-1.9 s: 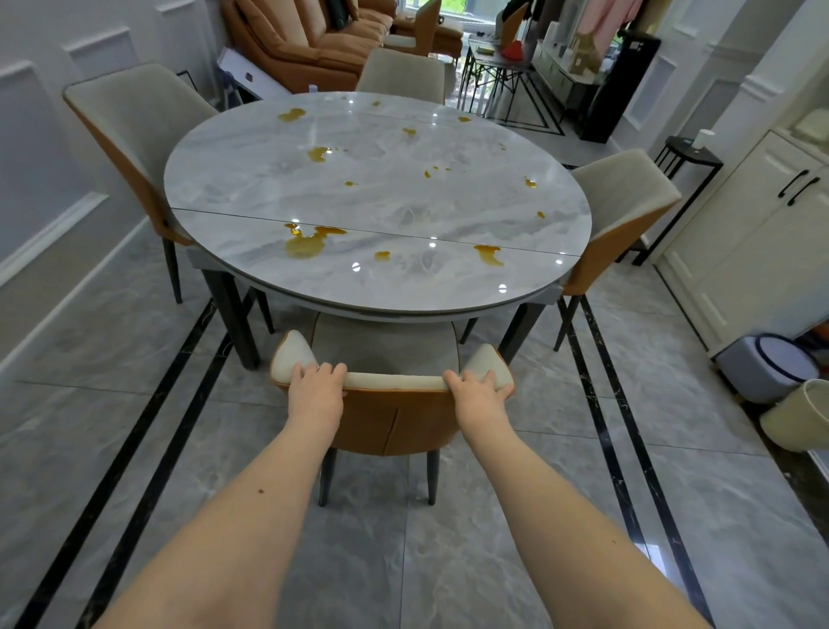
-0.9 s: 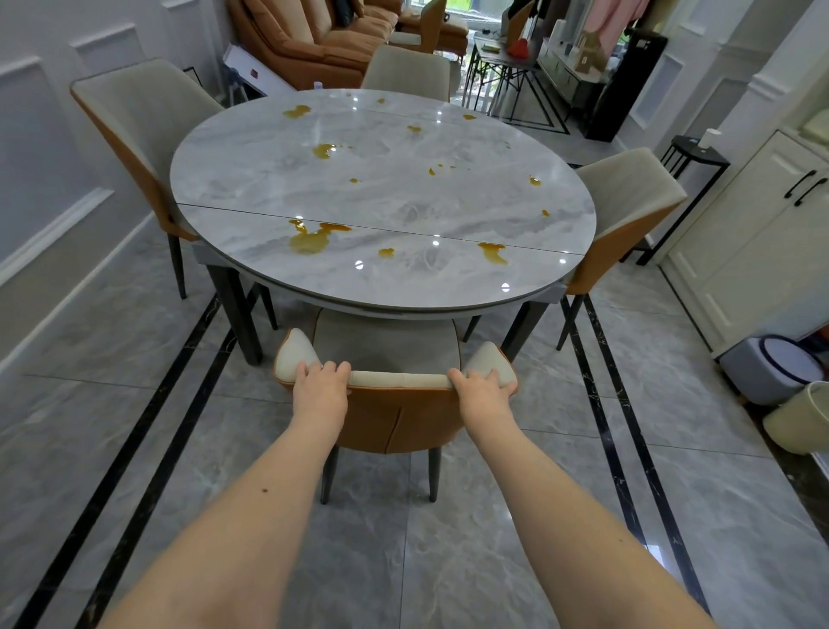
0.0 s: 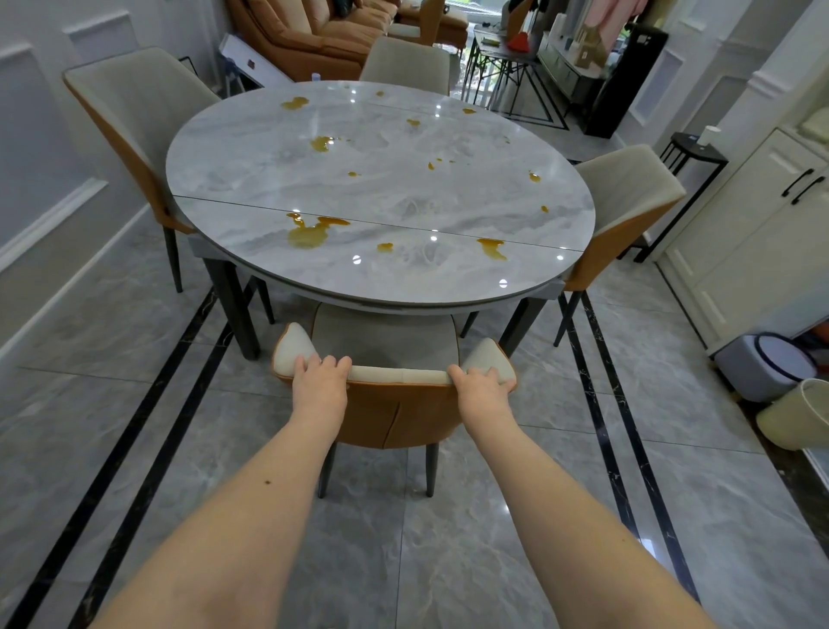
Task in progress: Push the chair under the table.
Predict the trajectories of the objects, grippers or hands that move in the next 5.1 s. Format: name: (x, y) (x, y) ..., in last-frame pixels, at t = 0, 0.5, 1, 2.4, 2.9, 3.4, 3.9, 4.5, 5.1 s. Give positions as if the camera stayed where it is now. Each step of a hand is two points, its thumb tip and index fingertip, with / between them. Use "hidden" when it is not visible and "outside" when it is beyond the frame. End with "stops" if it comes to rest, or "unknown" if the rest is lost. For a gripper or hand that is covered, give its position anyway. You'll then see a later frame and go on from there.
orange and beige dining chair: (392, 390) (392, 388) (665, 199) stops
orange and beige dining chair: (624, 205) (624, 205) (624, 205) (624, 205) (632, 188) (620, 201) (624, 199) (631, 195) (640, 191)
left hand: (336, 387)/(348, 357) (367, 379)/(350, 361) (512, 342)/(499, 336) (699, 189)/(689, 191) (689, 164)/(668, 173) (675, 184)/(650, 189) (664, 185)/(658, 185) stops
right hand: (470, 402)/(453, 372) (466, 390)/(450, 361) (574, 367)/(570, 340) (738, 192)/(729, 177) (698, 166)/(684, 150) (664, 162)/(651, 159) (655, 158)/(643, 160) stops

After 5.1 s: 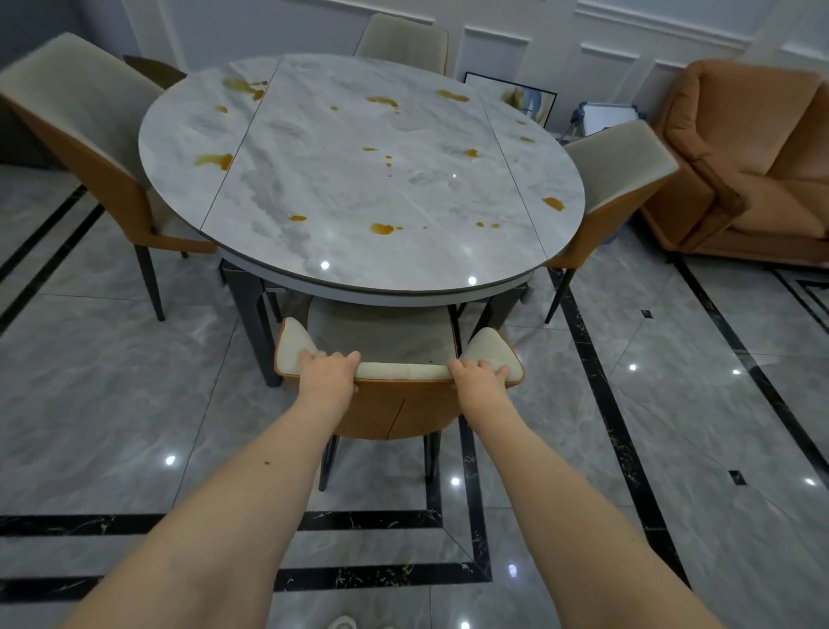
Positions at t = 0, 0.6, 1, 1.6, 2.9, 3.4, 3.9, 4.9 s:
orange and beige dining chair: (399, 385) (398, 386) (398, 386) (415, 393) stops
left hand: (355, 375)/(350, 361) (354, 377)/(351, 358) (355, 376)/(351, 358) (474, 339)/(452, 330) (695, 177)/(685, 176) (688, 149)/(673, 152) (666, 155)/(641, 155) (658, 167)/(650, 166)
right hand: (467, 394)/(451, 368) (466, 397)/(452, 368) (465, 397)/(452, 369) (523, 351)/(520, 332) (733, 185)/(725, 172) (715, 147)/(703, 139) (665, 135)/(651, 125) (641, 137)/(634, 138)

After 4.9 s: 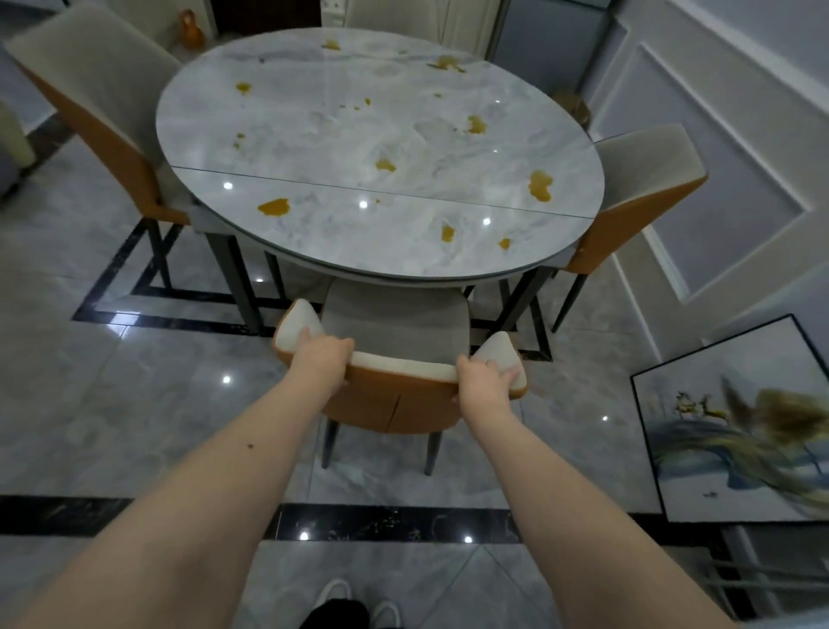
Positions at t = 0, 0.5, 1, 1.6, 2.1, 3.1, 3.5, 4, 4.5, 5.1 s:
orange and beige dining chair: (399, 380) (398, 380) (401, 383) (404, 382) (408, 381) (731, 109) stops
left hand: (345, 374)/(342, 350) (345, 370)/(342, 352) (347, 376)/(344, 356) (352, 375)/(350, 357) (356, 376)/(354, 355) (461, 355)/(440, 338) (624, 313)/(606, 301) (700, 235)/(682, 230) (728, 169)/(710, 165) (701, 153)/(675, 161)
right hand: (470, 389)/(462, 370) (471, 387)/(462, 365) (475, 388)/(464, 372) (478, 385)/(469, 370) (480, 383)/(473, 368) (524, 357)/(529, 337) (699, 324)/(692, 301) (761, 246)/(755, 224) (774, 180)/(767, 165) (720, 140)/(703, 126)

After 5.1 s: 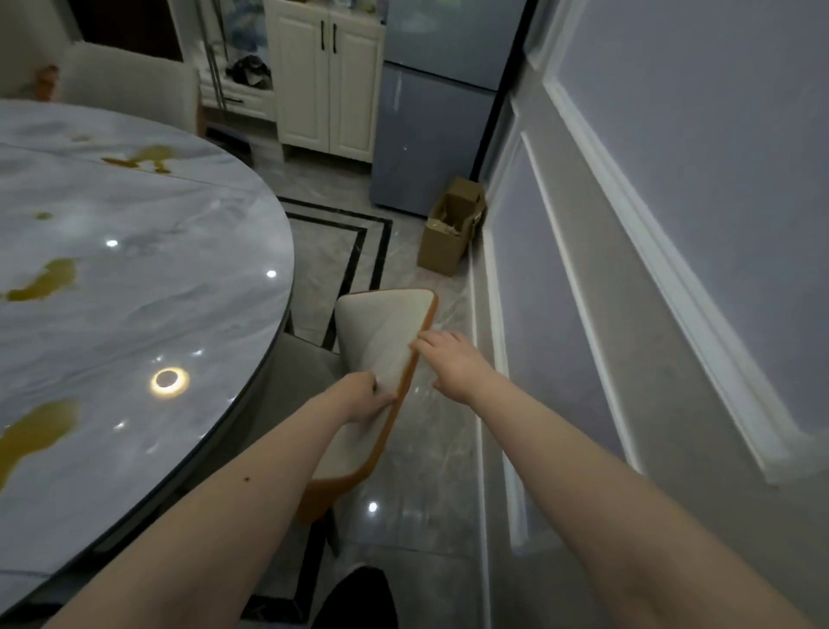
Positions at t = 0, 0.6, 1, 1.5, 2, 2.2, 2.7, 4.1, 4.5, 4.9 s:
orange and beige dining chair: (376, 383) (369, 398) (364, 410) (356, 411) (371, 398) (370, 397) stops
left hand: (397, 393)/(373, 389) (411, 376)/(377, 387) (398, 415)/(370, 397) (390, 420)/(371, 404) (404, 398)/(391, 389) (402, 394)/(389, 385) (404, 394)/(391, 384) (414, 384)/(396, 375) stops
right hand: (436, 369)/(409, 334) (416, 373)/(380, 360) (417, 372)/(385, 365) (417, 360)/(391, 368) (428, 344)/(405, 353) (424, 342)/(401, 350) (424, 336)/(403, 345) (425, 329)/(398, 335) stops

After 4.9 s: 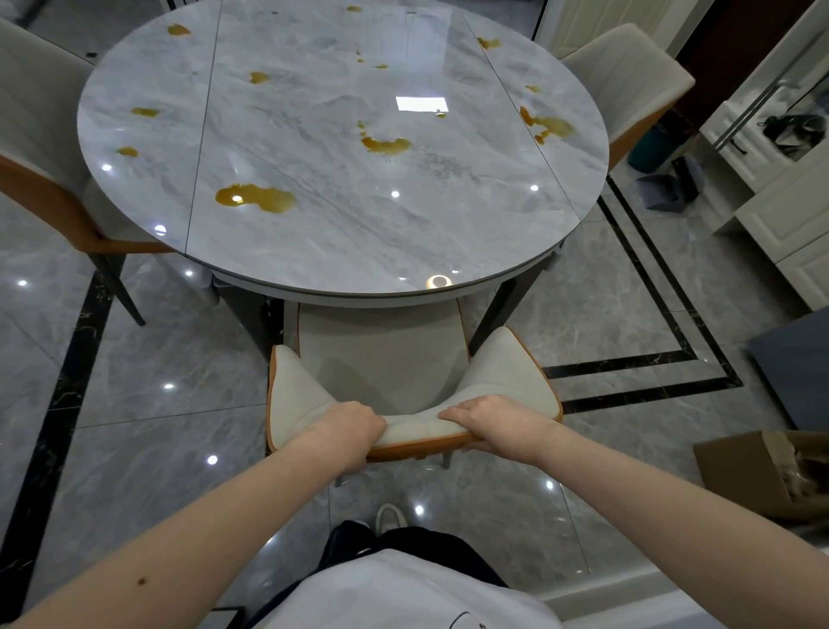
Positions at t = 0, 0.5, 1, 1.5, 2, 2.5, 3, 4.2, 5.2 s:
orange and beige dining chair: (628, 86) (628, 86) (628, 86) (628, 86) (628, 86) (628, 86) (628, 86) (652, 61) (650, 71)
orange and beige dining chair: (411, 420) (410, 421) (408, 423) (431, 391) stops
left hand: (364, 450)/(376, 423) (367, 446)/(376, 422) (388, 458)/(398, 409) (484, 348)/(489, 324) (664, 265)/(655, 250) (710, 200)/(699, 189) (716, 123)/(708, 117) (684, 62)/(656, 67) (678, 69)/(665, 71)
right hand: (457, 439)/(433, 409) (456, 443)/(433, 409) (457, 437)/(450, 388) (545, 326)/(535, 303) (703, 256)/(690, 238) (755, 196)/(743, 180) (750, 110)/(742, 95) (684, 39)/(668, 36) (654, 45)/(645, 49)

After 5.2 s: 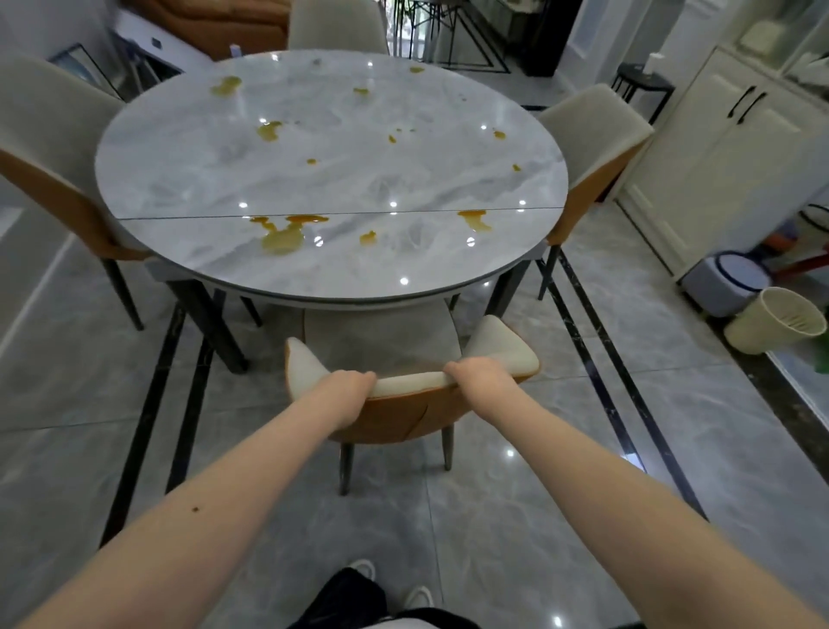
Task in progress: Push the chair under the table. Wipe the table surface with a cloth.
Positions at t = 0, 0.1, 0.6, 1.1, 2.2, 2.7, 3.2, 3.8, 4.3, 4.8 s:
orange and beige dining chair: (408, 392) (409, 393) (411, 392) (455, 336) hidden hidden hidden hidden hidden hidden
left hand: (361, 400)/(368, 382) (360, 402)/(368, 385) (434, 371)/(436, 343) (628, 431)/(636, 403) unknown
right hand: (460, 389)/(451, 372) (460, 390)/(451, 374) (479, 370)/(478, 343) (670, 460)/(681, 434) unknown

